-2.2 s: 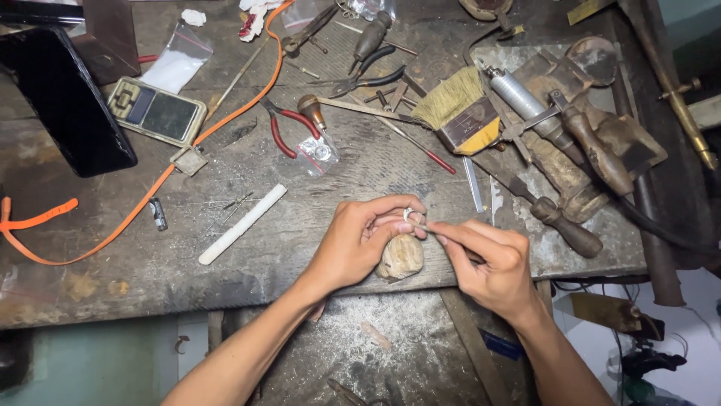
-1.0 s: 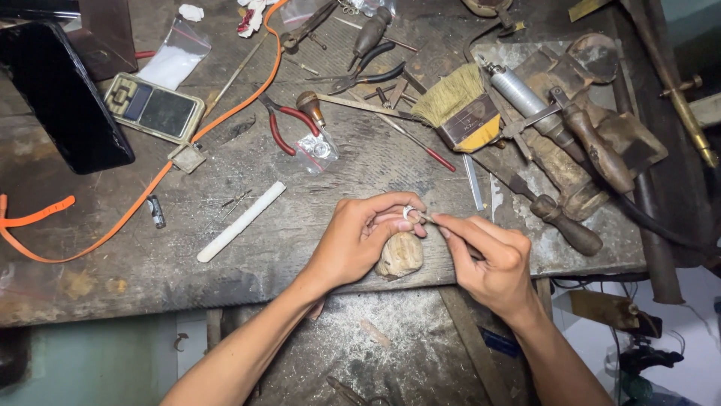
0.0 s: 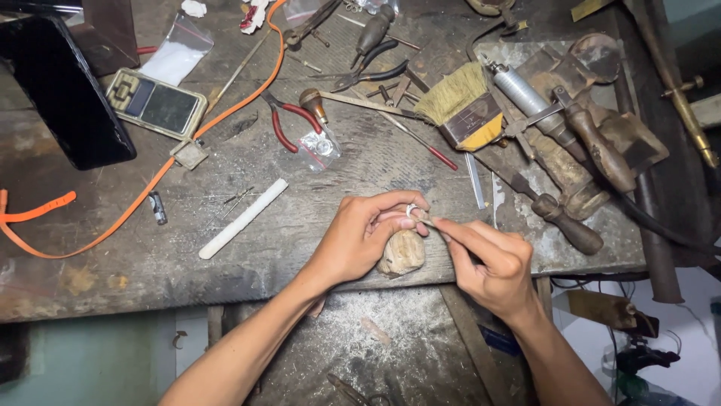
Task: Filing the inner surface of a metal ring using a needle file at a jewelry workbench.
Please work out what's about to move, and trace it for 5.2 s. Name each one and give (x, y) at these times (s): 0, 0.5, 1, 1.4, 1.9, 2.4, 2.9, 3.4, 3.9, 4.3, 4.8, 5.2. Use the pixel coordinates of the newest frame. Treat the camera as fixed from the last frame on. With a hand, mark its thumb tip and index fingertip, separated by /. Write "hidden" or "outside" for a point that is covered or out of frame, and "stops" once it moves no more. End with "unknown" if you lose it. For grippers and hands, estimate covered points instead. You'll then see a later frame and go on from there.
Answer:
thin metal needle file: (427, 223) (427, 223) (442, 215) (420, 222) stops
left hand: (412, 222)/(429, 200) (411, 223)/(428, 202) (411, 221)/(418, 196) (414, 222)/(422, 196) (413, 223)/(420, 201) (412, 223)/(414, 202) (413, 225)/(413, 204) (414, 224)/(412, 203) (414, 224)/(412, 201) (415, 225)/(412, 204) stops
right hand: (450, 230)/(436, 231) (446, 227)/(430, 228) (455, 220)/(440, 219) (439, 228)/(425, 230) (443, 226)/(427, 227) (442, 225)/(428, 227) (440, 226)/(426, 227) (441, 230)/(425, 231) (438, 232)/(423, 233) (441, 230)/(428, 232) (436, 230)/(422, 235) (440, 227)/(428, 230)

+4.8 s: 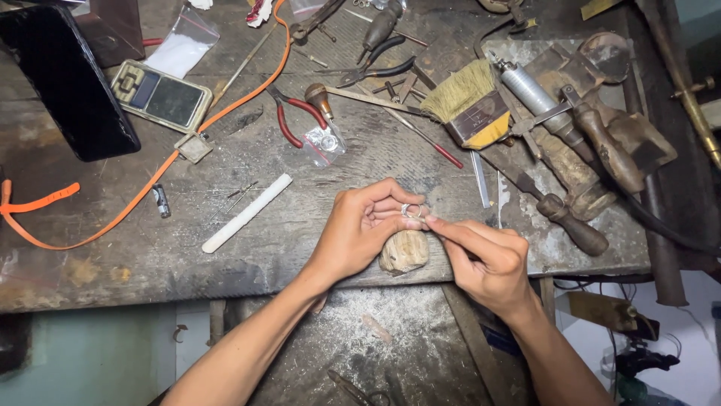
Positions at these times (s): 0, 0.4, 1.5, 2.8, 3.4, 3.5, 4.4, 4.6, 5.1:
right hand: (441, 227)/(427, 231) (445, 224)/(433, 227) (446, 220)/(432, 222) (445, 223)/(432, 225) (445, 226)/(432, 230) (452, 218)/(439, 219) (448, 226)/(435, 227) stops

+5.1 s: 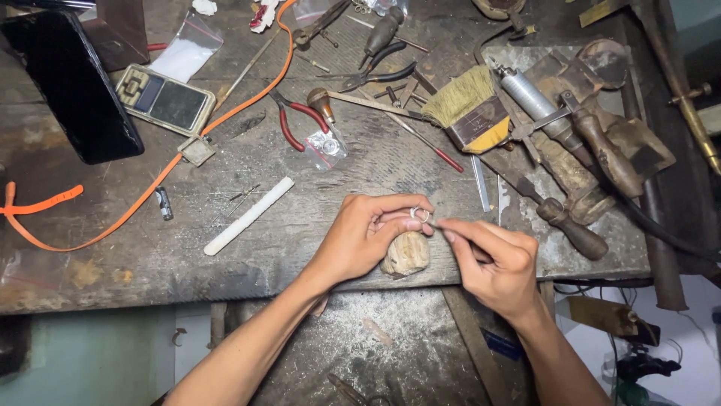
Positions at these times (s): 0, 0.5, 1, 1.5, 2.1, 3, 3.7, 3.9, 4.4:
thin metal needle file: (435, 223) (435, 216) (434, 220) (426, 224) (427, 223) (427, 211) (422, 223) stops
left hand: (419, 223)/(433, 203) (419, 222)/(433, 201) (418, 223)/(431, 201) (419, 223)/(429, 201) (419, 225)/(417, 210) (421, 228)/(411, 215) (418, 224)/(409, 213) (421, 226)/(410, 213) (423, 227)/(428, 206)

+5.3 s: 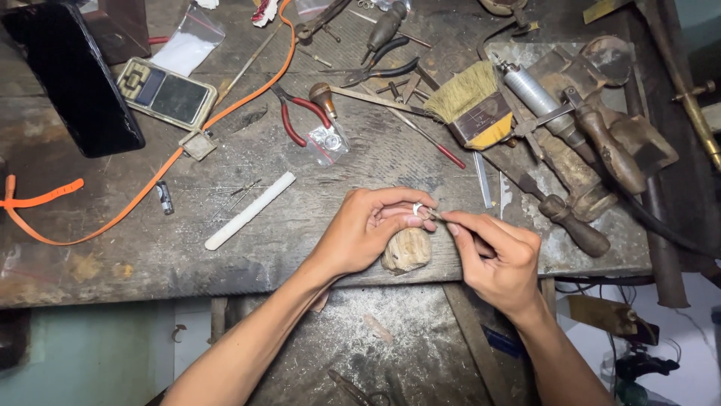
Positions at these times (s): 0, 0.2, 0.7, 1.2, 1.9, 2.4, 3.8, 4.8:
silver metal ring: (421, 211) (420, 210) (419, 210) (417, 210) (412, 198) (407, 188) (402, 232) (409, 229)
thin metal needle file: (436, 214) (436, 213) (432, 223) (433, 223) (450, 209) (443, 197) (418, 236) (425, 235)
left hand: (419, 221)/(435, 198) (419, 221)/(436, 199) (419, 219)/(435, 200) (418, 220)/(432, 199) (417, 207)/(425, 180) (407, 196)/(409, 173) (399, 237)/(405, 214) (404, 231)/(410, 222)
right hand: (455, 220)/(442, 221) (457, 219)/(441, 221) (450, 228)/(437, 230) (451, 228)/(438, 230) (461, 210)/(451, 206) (446, 198)/(438, 191) (431, 244)/(421, 238) (445, 242)/(433, 243)

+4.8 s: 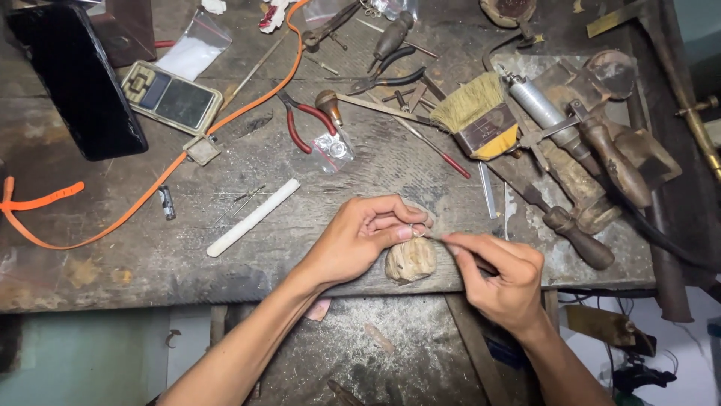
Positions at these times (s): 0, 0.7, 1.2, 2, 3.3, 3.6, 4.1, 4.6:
thin metal needle file: (434, 237) (434, 228) (431, 237) (440, 232) (436, 232) (435, 227) (459, 233) (434, 240)
left hand: (412, 232)/(418, 223) (412, 231)/(420, 221) (412, 231)/(419, 221) (413, 231)/(426, 218) (416, 225)/(433, 216) (416, 227)/(434, 216) (415, 231)/(429, 213) (411, 231)/(419, 225)
right hand: (453, 243)/(442, 244) (456, 235)/(442, 237) (448, 241)/(434, 245) (456, 236)/(443, 239) (454, 235)/(441, 238) (454, 229)/(441, 234) (468, 233)/(455, 230) (452, 243)/(439, 244)

